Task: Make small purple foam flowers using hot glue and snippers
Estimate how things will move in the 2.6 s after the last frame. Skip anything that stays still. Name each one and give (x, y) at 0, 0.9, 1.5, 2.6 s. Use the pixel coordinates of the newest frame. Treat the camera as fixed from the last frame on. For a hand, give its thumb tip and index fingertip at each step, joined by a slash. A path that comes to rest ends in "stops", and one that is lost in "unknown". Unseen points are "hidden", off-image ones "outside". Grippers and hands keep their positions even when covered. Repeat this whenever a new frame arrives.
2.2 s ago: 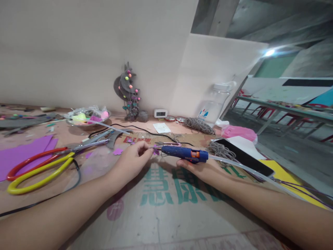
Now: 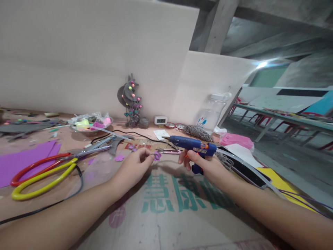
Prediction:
blue hot glue gun: (194, 146) (172, 128) (171, 126) (178, 129)
small purple foam flower: (157, 156) (158, 157) (158, 158) (162, 166)
left hand: (154, 155)/(152, 161) (155, 157)/(155, 162) (155, 157)/(156, 163) (159, 165)/(159, 170)
right hand: (187, 151)/(182, 160) (168, 132)/(171, 133) (173, 142)/(171, 143) (186, 126)/(187, 131)

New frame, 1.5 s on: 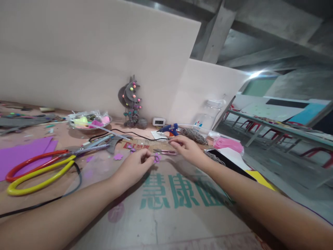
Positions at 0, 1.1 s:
small purple foam flower: (156, 158) (160, 166)
left hand: (154, 157)/(154, 163) (157, 164)/(157, 170)
right hand: (172, 143)/(169, 144) (183, 128)/(184, 134)

